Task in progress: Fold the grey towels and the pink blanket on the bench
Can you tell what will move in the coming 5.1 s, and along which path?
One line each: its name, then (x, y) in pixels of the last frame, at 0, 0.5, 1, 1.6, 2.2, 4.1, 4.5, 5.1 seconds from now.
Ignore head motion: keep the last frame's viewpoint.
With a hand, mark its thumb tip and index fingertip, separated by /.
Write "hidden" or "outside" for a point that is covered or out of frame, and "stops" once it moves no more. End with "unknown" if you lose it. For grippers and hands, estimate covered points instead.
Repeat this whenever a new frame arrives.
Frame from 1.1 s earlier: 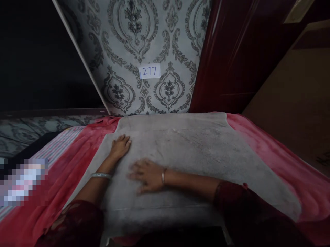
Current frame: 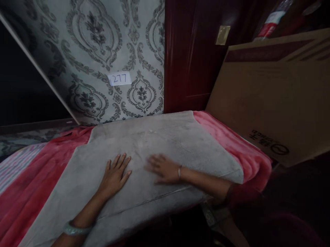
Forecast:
grey towel with pale stripes: (144, 165) (144, 165) (144, 165) (144, 165) (144, 165) (142, 175) (155, 174) (146, 168)
left hand: (129, 170)/(130, 158) (127, 170)/(129, 158) (126, 169)/(128, 157) (128, 168)/(129, 155) (100, 211)/(103, 191) (35, 225)/(34, 227) (91, 168)/(92, 165) (150, 186)/(153, 187)
right hand: (153, 183)/(145, 168) (159, 160)/(154, 149) (179, 131)/(179, 126) (190, 159)/(187, 148) (205, 158)/(202, 148) unknown

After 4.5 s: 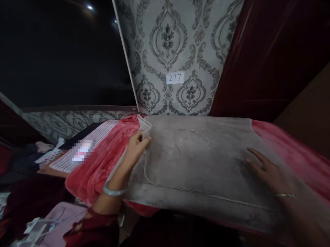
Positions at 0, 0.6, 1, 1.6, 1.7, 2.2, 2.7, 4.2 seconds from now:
grey towel with pale stripes: (201, 161) (183, 158) (180, 150) (184, 154) (184, 153) (188, 153) (186, 154) (177, 153)
left hand: (151, 139)/(150, 138) (187, 173)/(190, 175) (201, 168)/(204, 168) (213, 181)/(215, 181) (213, 183)/(215, 182) (180, 149)/(181, 143) (171, 150)/(168, 142) (173, 172)/(172, 163)
right hand: (243, 158)/(242, 150) (190, 142)/(191, 136) (194, 132)/(191, 122) (203, 139)/(200, 130) (204, 139)/(201, 132) (203, 136)/(201, 128) (193, 135)/(192, 130) (181, 135)/(179, 131)

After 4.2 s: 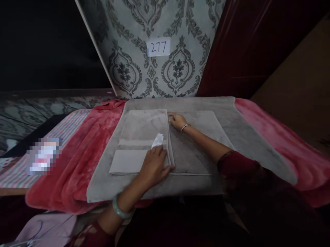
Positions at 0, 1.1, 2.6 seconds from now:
grey towel with pale stripes: (168, 141) (169, 140) (151, 141)
left hand: (167, 162)/(164, 153) (164, 125)/(167, 118) unknown
right hand: (169, 121)/(167, 116) (191, 117)/(191, 108) (134, 129)/(131, 122)

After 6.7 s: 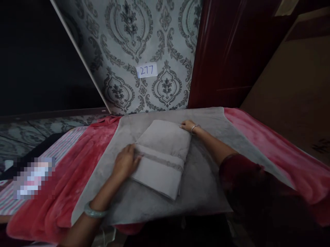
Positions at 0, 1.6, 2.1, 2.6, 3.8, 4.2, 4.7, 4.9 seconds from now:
grey towel with pale stripes: (161, 152) (162, 160) (169, 145) (162, 171) (163, 173) (161, 171) (164, 167) (161, 167)
left hand: (140, 155)/(137, 146) (137, 179)/(136, 169) (115, 158)/(115, 144) (137, 146)/(136, 135) (151, 175)/(146, 158) (143, 187)/(136, 170) (140, 148)/(139, 139) (154, 145)/(151, 137)

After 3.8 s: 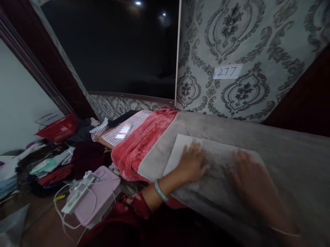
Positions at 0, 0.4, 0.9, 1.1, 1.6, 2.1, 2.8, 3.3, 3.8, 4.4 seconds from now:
grey towel with pale stripes: (217, 172) (213, 170) (218, 168) (211, 166) (212, 167) (210, 167) (222, 153) (205, 148) stops
left hand: (205, 166)/(201, 150) (193, 173)/(188, 156) (199, 139)/(197, 131) (211, 143)/(208, 134) (193, 137)/(191, 133) (182, 135)/(176, 127) (190, 138)/(184, 131) (199, 168)/(195, 174) (213, 168)/(219, 156) (211, 166)/(217, 156)
right hand: (231, 173)/(231, 155) (236, 188)/(238, 171) (234, 146)/(233, 136) (213, 145)/(214, 137) (236, 150)/(240, 144) (261, 172)/(264, 161) (275, 138)/(266, 130) (223, 151)/(220, 141) (221, 143)/(218, 135) (226, 130)/(224, 124)

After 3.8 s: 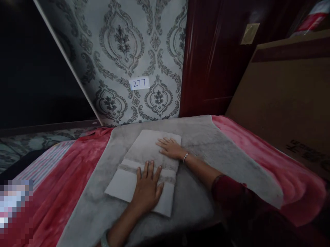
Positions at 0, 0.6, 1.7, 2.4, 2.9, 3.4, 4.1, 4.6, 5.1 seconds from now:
grey towel with pale stripes: (147, 165) (149, 166) (151, 170) (150, 169) (150, 164) (152, 164) (151, 165) (149, 168) (130, 191)
left hand: (160, 182)/(161, 167) (156, 183)/(158, 168) (135, 183)/(131, 169) (136, 182)/(131, 169) (158, 195)/(158, 177) (126, 192)/(120, 182) (115, 217)/(117, 210) (131, 184)/(129, 175) (97, 213)/(93, 204)
right hand: (159, 152)/(155, 144) (159, 138)/(156, 132) (132, 158)/(126, 155) (138, 142)/(136, 137) (158, 155)/(154, 147) unknown

